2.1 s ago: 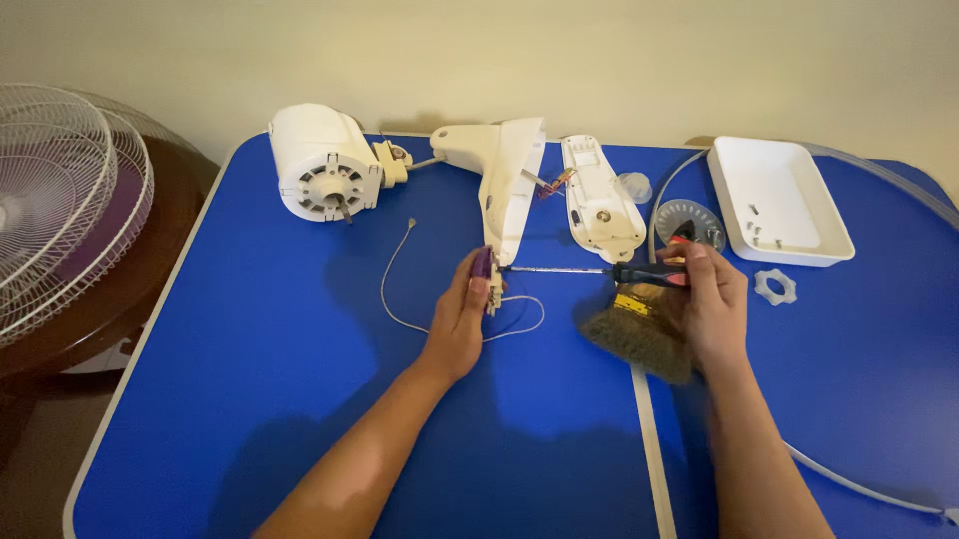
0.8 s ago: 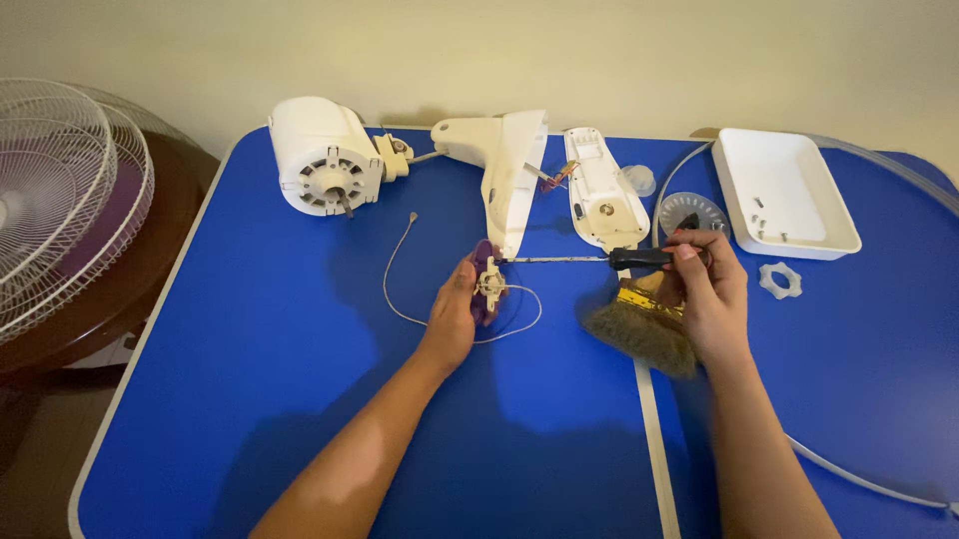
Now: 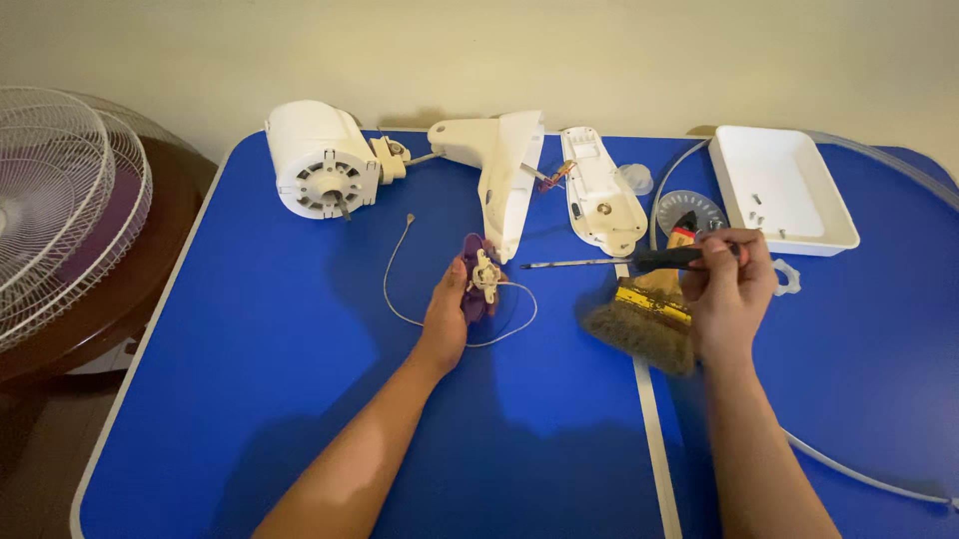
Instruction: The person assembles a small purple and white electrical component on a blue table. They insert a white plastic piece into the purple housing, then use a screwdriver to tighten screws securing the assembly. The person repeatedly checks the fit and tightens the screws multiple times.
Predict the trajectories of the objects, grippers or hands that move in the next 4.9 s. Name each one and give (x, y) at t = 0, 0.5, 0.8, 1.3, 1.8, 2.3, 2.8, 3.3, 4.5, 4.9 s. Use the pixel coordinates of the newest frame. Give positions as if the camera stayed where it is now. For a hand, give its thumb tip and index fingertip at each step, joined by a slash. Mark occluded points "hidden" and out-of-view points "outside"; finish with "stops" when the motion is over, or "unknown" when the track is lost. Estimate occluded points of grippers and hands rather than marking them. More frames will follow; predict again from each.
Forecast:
purple and white pull-cord switch assembly: (479, 279) (472, 283) (478, 281) (504, 295) (506, 295) (513, 298) (513, 299) (507, 297) (516, 295) (523, 295)
black and red screwdriver: (638, 260) (600, 263) (581, 284) stops
left hand: (454, 260)/(493, 253) (444, 258)/(496, 255) (446, 259)/(502, 256) (473, 278)/(516, 271) (483, 295)/(505, 268) (495, 300)/(503, 267) (497, 300)/(503, 265) (488, 293)/(507, 262) (489, 278)/(520, 291) (501, 290)/(534, 286)
right hand: (714, 242)/(708, 245) (643, 258)/(654, 253) (601, 306)/(612, 287) (532, 334)/(543, 323) (509, 330)/(520, 340) (519, 332)/(536, 344) (517, 332)/(522, 346) (548, 305)/(555, 317) (540, 314)/(534, 289) (545, 320)/(542, 291)

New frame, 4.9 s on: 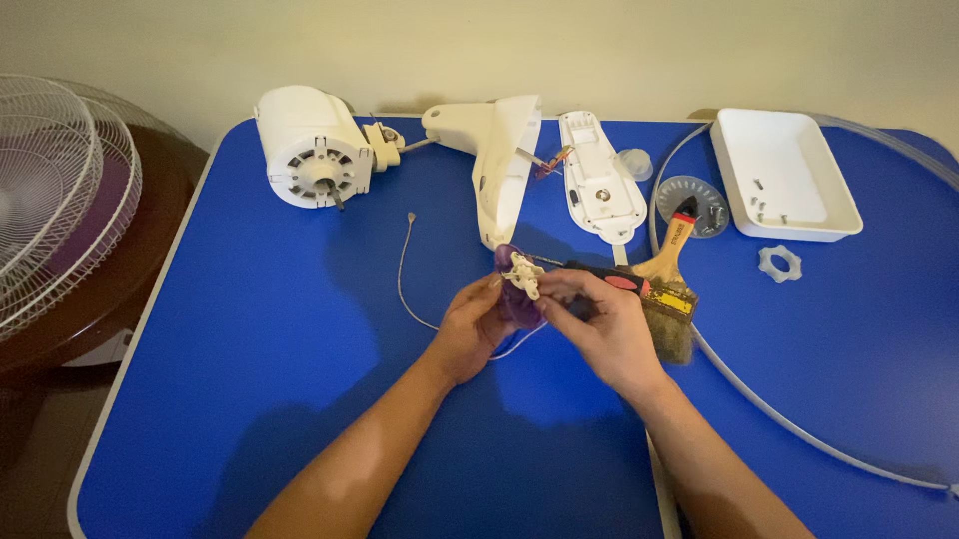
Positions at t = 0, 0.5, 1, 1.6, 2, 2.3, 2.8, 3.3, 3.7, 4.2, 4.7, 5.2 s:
purple and white pull-cord switch assembly: (520, 283) (524, 283) (525, 284) (510, 262) (519, 265) (520, 265) (520, 269) (515, 264) (519, 269) stops
left hand: (497, 278)/(531, 274) (502, 283)/(531, 258) (501, 280)/(528, 251) (493, 268)/(504, 246) (499, 268)/(526, 261) stops
right hand: (543, 308)/(540, 279) (533, 324)/(534, 303) (528, 335)/(534, 309) (579, 263)/(584, 254) (587, 206)/(586, 198) (580, 201)/(575, 200) (583, 209)/(569, 201) (575, 239)/(572, 231) (557, 282)/(551, 275) (554, 283)/(551, 283) (554, 292)/(550, 283) (548, 299)/(550, 284)

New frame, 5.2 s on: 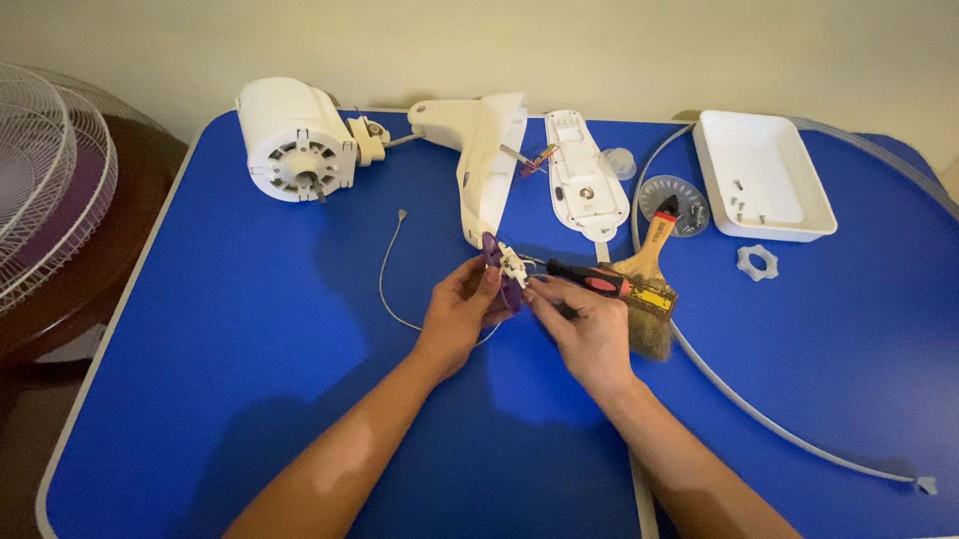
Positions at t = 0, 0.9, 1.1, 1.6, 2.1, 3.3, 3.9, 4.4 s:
purple and white pull-cord switch assembly: (505, 269) (493, 262) (491, 260) (453, 240) stops
black and red screwdriver: (557, 268) (556, 267) (554, 265) (577, 261) (593, 263) stops
left hand: (494, 268)/(506, 256) (481, 261)/(496, 245) (479, 260)/(496, 247) (437, 243)/(456, 233) (429, 237)/(446, 228) (432, 239)/(450, 227) (436, 237)/(447, 226) (438, 241)/(455, 230)
right hand: (532, 298)/(534, 283) (583, 266)/(591, 244) (563, 278)/(576, 247) (585, 280)/(592, 255) (602, 284)/(609, 249) (601, 287)/(607, 253) (633, 273)/(656, 238) (671, 249)/(665, 241)

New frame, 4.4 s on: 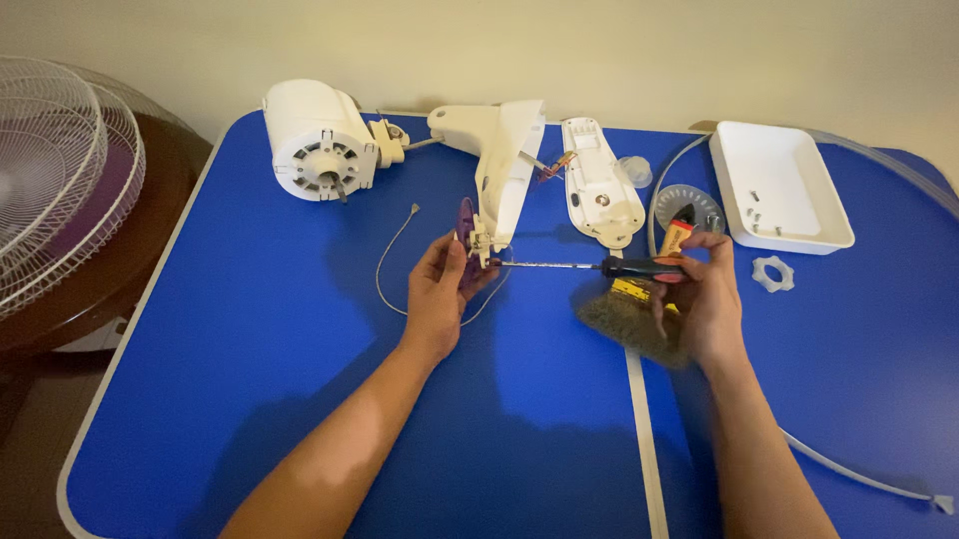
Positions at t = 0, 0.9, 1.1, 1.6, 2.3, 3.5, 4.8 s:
purple and white pull-cord switch assembly: (474, 244) (480, 244) (481, 243) (480, 245) (481, 245) (481, 246) (497, 257)
right hand: (689, 255)/(683, 246) (714, 264)/(693, 248) (712, 239)/(678, 253) (705, 245)/(678, 242) (719, 249)/(675, 246) (709, 246)/(680, 243) (685, 251)/(659, 264)

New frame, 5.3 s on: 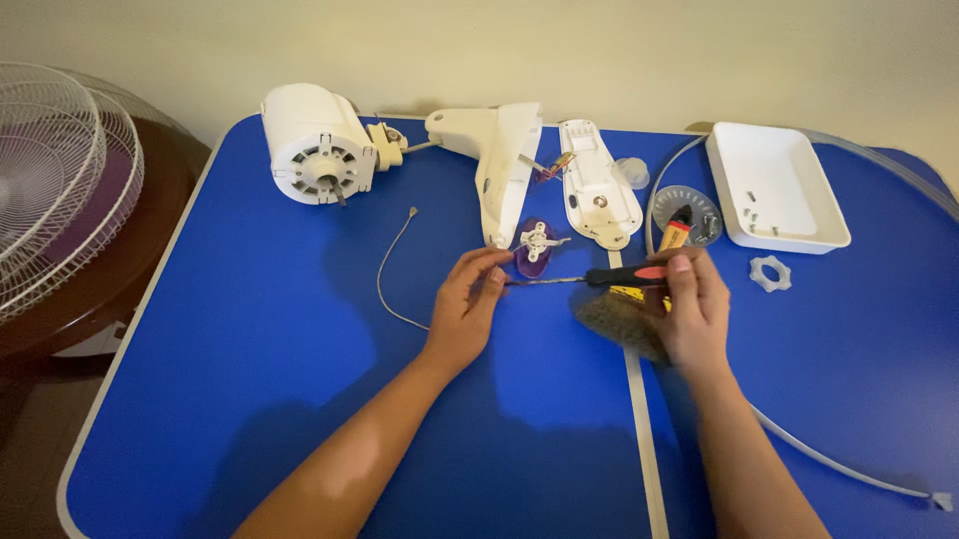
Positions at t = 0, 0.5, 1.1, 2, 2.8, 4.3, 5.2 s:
purple and white pull-cord switch assembly: (533, 247) (540, 248) (563, 254) (475, 286) (482, 291) (478, 290) (474, 293)
black and red screwdriver: (595, 277) (690, 255) (704, 241) (634, 276) (614, 284) (610, 284) (600, 293)
left hand: (501, 271)/(511, 258) (552, 289)/(536, 242) (562, 275)/(545, 224) (439, 244)/(482, 249) (466, 254)/(485, 248) (458, 252)/(473, 249) (447, 257)/(479, 257)
right hand: (680, 256)/(655, 266) (803, 252)/(765, 266) (814, 253)/(768, 264) (740, 250)/(706, 260) (699, 251)/(674, 267) (703, 269)/(677, 258) (678, 253)/(650, 282)

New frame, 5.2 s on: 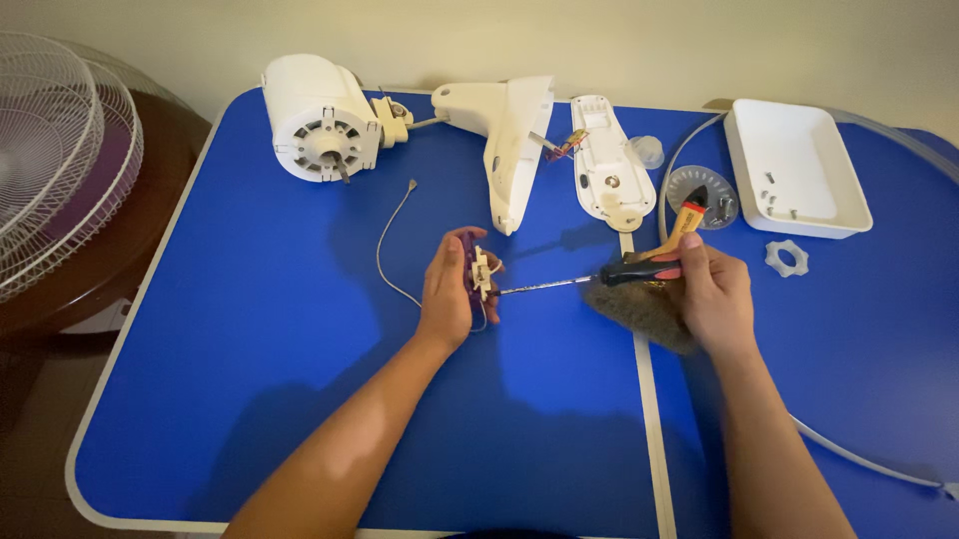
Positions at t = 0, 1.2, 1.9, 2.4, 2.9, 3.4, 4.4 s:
purple and white pull-cord switch assembly: (479, 274) (513, 294) (537, 286) (525, 283) (456, 228) (447, 229) (447, 229)
black and red screwdriver: (608, 275) (585, 291) (643, 272) (673, 212) (600, 241) (591, 261) (589, 264)
left hand: (452, 237)/(485, 237) (469, 234)/(486, 239) (530, 289)/(497, 259) (532, 302)/(513, 259) (431, 214)/(456, 213) (444, 221)/(461, 211) (449, 224)/(460, 208)
right hand: (691, 235)/(660, 265) (650, 272)/(643, 262) (732, 233)/(712, 236) (762, 221)/(731, 235) (670, 249)/(669, 252) (660, 259)/(665, 262) (659, 257)/(664, 260)

